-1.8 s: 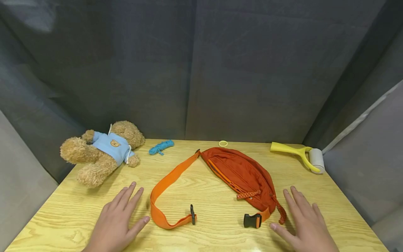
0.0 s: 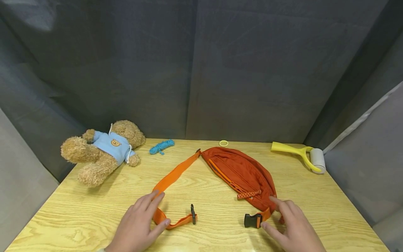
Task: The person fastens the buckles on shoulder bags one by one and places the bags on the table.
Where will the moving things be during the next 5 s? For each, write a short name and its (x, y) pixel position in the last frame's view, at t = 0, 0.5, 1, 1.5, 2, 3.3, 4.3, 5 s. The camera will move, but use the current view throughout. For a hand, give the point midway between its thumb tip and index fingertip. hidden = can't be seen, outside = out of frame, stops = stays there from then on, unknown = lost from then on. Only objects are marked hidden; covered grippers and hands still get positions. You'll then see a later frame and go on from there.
left hand: (175, 204) (182, 205) (188, 208) (193, 212) (200, 216) (207, 228) (207, 222) (208, 223)
right hand: (268, 207) (262, 209) (258, 214) (257, 217) (256, 217) (258, 220) (250, 220) (248, 222)

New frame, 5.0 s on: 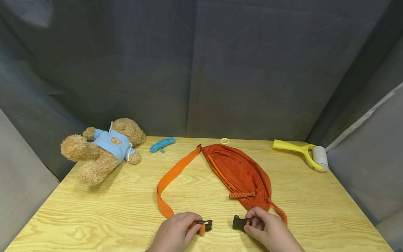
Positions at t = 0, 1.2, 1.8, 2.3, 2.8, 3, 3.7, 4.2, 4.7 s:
left hand: (208, 222) (210, 220) (211, 219) (212, 220) (212, 220) (212, 221) (214, 225) (213, 227) (214, 229)
right hand: (249, 221) (241, 220) (236, 222) (233, 222) stops

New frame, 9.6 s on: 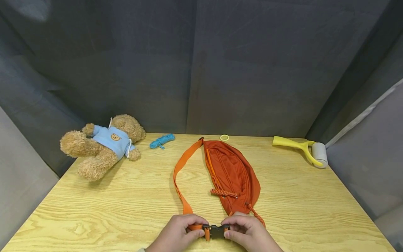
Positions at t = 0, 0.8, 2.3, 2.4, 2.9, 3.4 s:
left hand: (214, 226) (214, 226) (213, 225) (213, 225) (211, 227) (205, 223)

